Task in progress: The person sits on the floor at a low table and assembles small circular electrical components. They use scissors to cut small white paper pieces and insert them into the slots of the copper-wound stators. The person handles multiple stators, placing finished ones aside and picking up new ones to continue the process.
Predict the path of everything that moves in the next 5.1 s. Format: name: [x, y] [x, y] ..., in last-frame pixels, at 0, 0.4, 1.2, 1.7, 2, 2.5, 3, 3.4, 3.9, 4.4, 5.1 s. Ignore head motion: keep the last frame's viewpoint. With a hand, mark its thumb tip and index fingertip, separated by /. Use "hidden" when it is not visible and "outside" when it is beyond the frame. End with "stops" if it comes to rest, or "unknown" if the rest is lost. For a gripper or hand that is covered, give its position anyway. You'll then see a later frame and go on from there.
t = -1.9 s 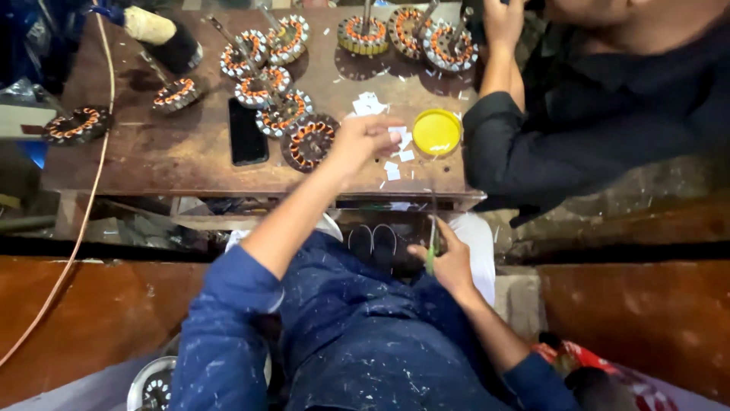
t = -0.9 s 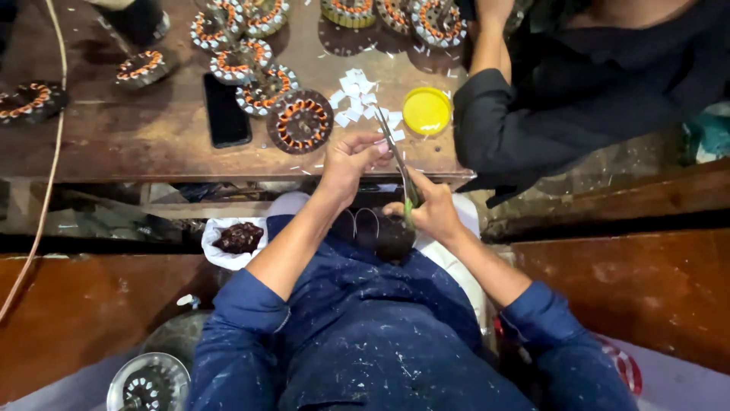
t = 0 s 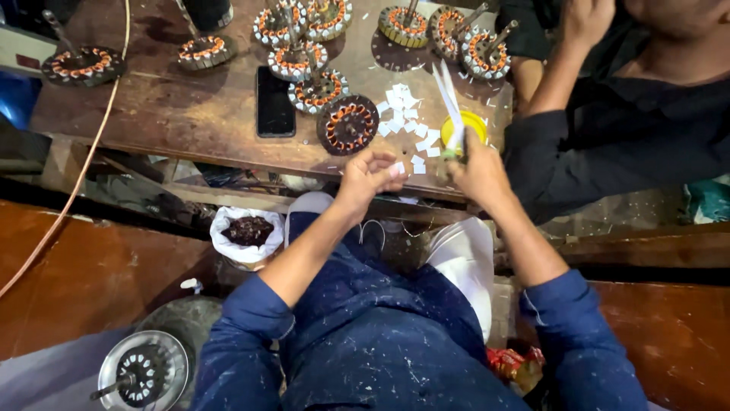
green-handled scissors: [455, 119] [468, 137] [468, 137] [468, 137] [468, 137] [468, 137] [468, 137] [467, 129] [455, 183] [431, 202] [482, 135]
dark copper-wound stator: [348, 124] [348, 124] [348, 124] [358, 124] [353, 121] [359, 122] [360, 124] [366, 117] stops
small white paper piece: [398, 168] [398, 182] [364, 128] [357, 108] [357, 101] [360, 101] [359, 112] [368, 137] [408, 159] [418, 169] [391, 189]
left hand: [395, 170]/[396, 159] [393, 188]/[394, 181] [342, 131]/[338, 125] [349, 105]/[357, 94] [350, 105]/[358, 95] [355, 105]/[363, 93] [351, 108]/[350, 92] [365, 137]/[366, 129] [404, 163]/[407, 153] [417, 170]/[419, 163] [389, 193]/[389, 174]
right hand: [447, 163]/[460, 137] [410, 189]/[403, 182] [368, 137]/[368, 134] [363, 104]/[366, 104] [365, 101]/[370, 102] [366, 98]/[371, 102] [362, 111]/[368, 108] [461, 159]/[472, 140] [441, 211]/[468, 160] [410, 242]/[434, 182] [400, 196]/[395, 189]

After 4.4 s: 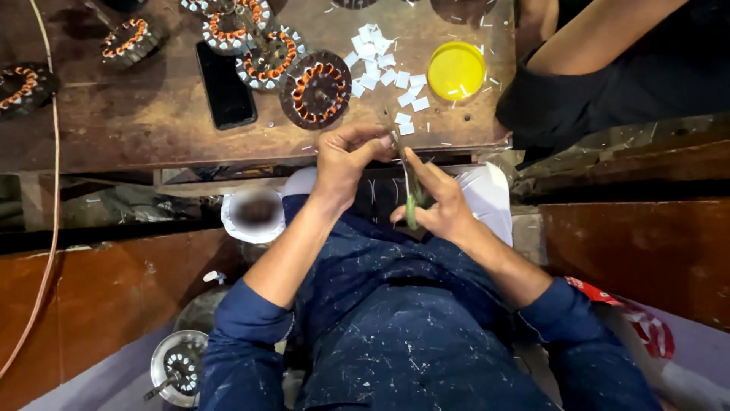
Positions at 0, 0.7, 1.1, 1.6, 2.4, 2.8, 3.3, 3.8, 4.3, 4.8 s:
green-handled scissors: [406, 177] [468, 78] stops
dark copper-wound stator: [316, 90] [316, 90] [316, 90] [327, 90] [314, 95] [331, 92] [361, 114] stops
small white paper piece: [388, 140] [364, 167] [334, 121] [314, 66] [294, 73] hidden hidden hidden hidden hidden
small white paper piece: hidden hidden hidden hidden hidden [404, 134] [399, 128] [356, 125] [355, 115] [355, 118]
left hand: [386, 142]/[388, 133] [361, 173]/[355, 152] [321, 134]/[318, 120] [306, 70]/[319, 59] [304, 71]/[317, 60] [306, 74]/[310, 63] [346, 94]/[342, 79] [354, 110]/[360, 116] [358, 121]/[356, 111] [359, 121]/[356, 112]
right hand: [394, 221]/[407, 152] [375, 172]/[371, 163] [345, 127]/[342, 120] [321, 68]/[324, 65] [305, 82]/[306, 75] [378, 78]/[381, 71] [415, 135]/[406, 127] [364, 138]/[362, 125] [368, 115]/[366, 106] [367, 114]/[361, 114]

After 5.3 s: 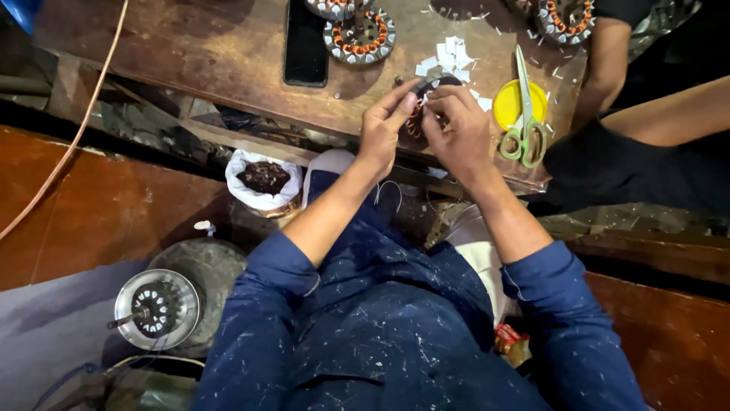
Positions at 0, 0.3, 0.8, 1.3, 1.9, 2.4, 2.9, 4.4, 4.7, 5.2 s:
dark copper-wound stator: [427, 108] [419, 110] [424, 114] [426, 114] [427, 111] [429, 113] [435, 121] [422, 90] [420, 94] [446, 104]
small white paper piece: hidden hidden hidden [458, 140] [496, 136] [531, 133] [541, 89] [613, 73] [506, 130] [485, 113]
left hand: [410, 99]/[419, 85] [406, 97]/[421, 84] [407, 95]/[420, 83] [416, 96]/[412, 86] [413, 105]/[414, 87] [422, 113]/[412, 84] [435, 124]/[425, 89] [423, 76]/[421, 55] [422, 85]/[416, 64] [459, 88]/[451, 63]
right hand: [427, 113]/[432, 107] [429, 95]/[435, 92] [426, 100]/[429, 91] [493, 114]/[492, 102] [468, 150]/[470, 134] [529, 145]/[532, 143] [536, 108]/[558, 93] [605, 113]/[616, 93] [507, 152]/[508, 139] [482, 140]/[485, 131]

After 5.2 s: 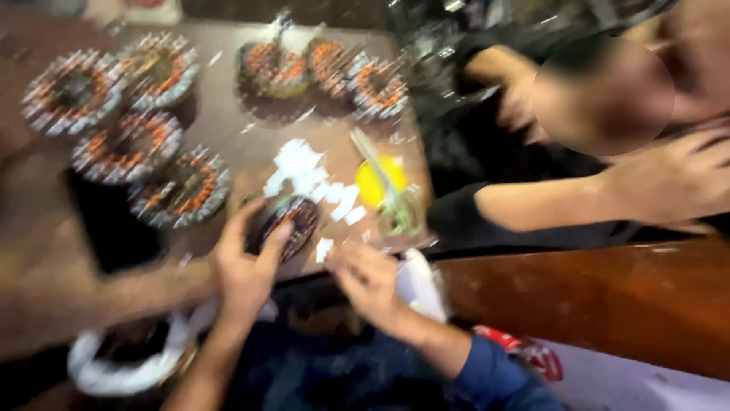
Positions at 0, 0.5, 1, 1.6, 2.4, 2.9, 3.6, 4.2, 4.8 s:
green-handled scissors: [386, 185] [386, 185] [386, 185] [386, 185] [357, 197] [357, 202] [299, 280] [351, 197] [351, 197]
dark copper-wound stator: [284, 228] [270, 237] [267, 235] [272, 237] [265, 234] [265, 234] [265, 234] [265, 234] [258, 235]
small white paper piece: [325, 249] [259, 249] [243, 244] [244, 256] [252, 242] [255, 241] [270, 251] [289, 275] [266, 238]
left hand: [287, 225]/[265, 199] [242, 249]/[256, 231] [244, 243]/[249, 221] [247, 243]/[253, 222] [252, 237]/[249, 221] [253, 238]/[250, 220] [265, 251]/[264, 238] [280, 272]/[279, 261] [229, 245]/[217, 225]
right hand: [338, 265]/[336, 254] [275, 244]/[279, 241] [258, 235]/[264, 235] [264, 241]/[270, 240] [354, 226]/[366, 196] [359, 232]/[368, 184] [297, 337]/[299, 259] [328, 243]/[322, 221] [276, 233]/[276, 224]

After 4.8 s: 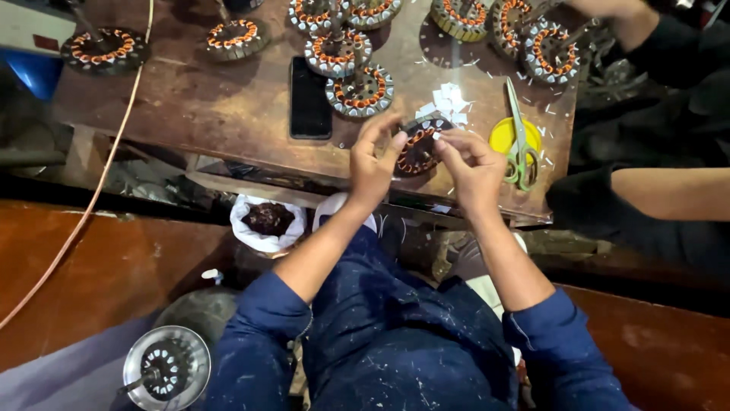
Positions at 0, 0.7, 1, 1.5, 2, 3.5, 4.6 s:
green-handled scissors: [519, 137] [519, 137] [519, 137] [519, 137] [519, 137] [457, 202] [530, 135]
dark copper-wound stator: [419, 147] [414, 145] [411, 150] [418, 150] [408, 144] [376, 139] [376, 139]
small white paper piece: [437, 136] [409, 132] [413, 131] hidden hidden hidden hidden
small white paper piece: hidden hidden hidden [465, 160] hidden [427, 161] [442, 194]
left hand: [404, 136]/[402, 118] [401, 130]/[412, 119] [407, 134]/[410, 123] [406, 140]/[398, 126] [386, 141]/[385, 127] [428, 163]/[430, 153] [439, 199]/[440, 192]
right hand: [440, 143]/[442, 136] [415, 137]/[418, 129] [422, 139]/[424, 131] [477, 167]/[470, 156] [465, 154]/[463, 147] [443, 228]/[454, 189] [493, 179]/[500, 156]

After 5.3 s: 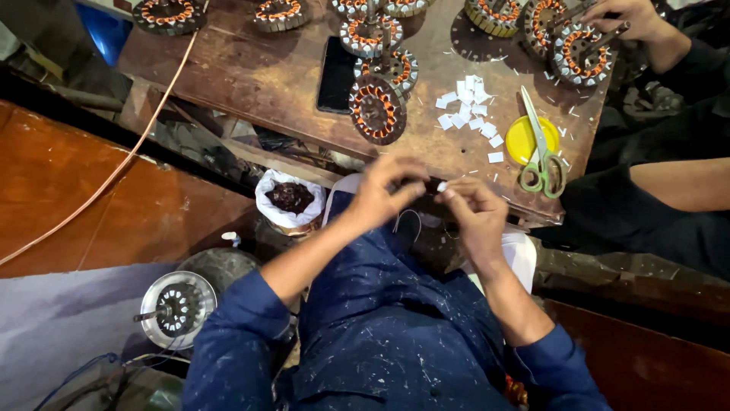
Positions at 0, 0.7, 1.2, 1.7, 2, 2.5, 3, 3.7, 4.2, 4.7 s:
green-handled scissors: [540, 145] [540, 145] [540, 145] [540, 145] [540, 145] [540, 145] [530, 130] [527, 151] [472, 157] [555, 126]
dark copper-wound stator: [378, 111] [439, 124] [425, 122] [426, 129] [422, 132] [423, 133] [429, 141] stops
small white paper piece: [443, 187] [445, 137] [437, 102] [437, 108] hidden hidden hidden hidden hidden hidden
small white paper piece: hidden hidden hidden hidden [496, 143] [490, 138] [450, 112] [451, 109] [457, 113] [463, 119]
left hand: [413, 181]/[412, 167] [413, 112]/[421, 105] [417, 111]/[427, 103] [423, 108]/[428, 96] [421, 112]/[419, 104] [427, 118]/[416, 94] [448, 108]/[452, 97] [445, 108]/[450, 93] [449, 117]/[452, 105] [454, 124]/[456, 112]
right hand: [450, 194]/[447, 190] [446, 147]/[450, 142] [437, 101]/[439, 99] [442, 113]/[452, 105] [508, 127]/[509, 119] [497, 136]/[498, 123] [507, 153]/[525, 127] [516, 166]/[536, 132] [431, 194]/[466, 128] [524, 161]/[534, 141]

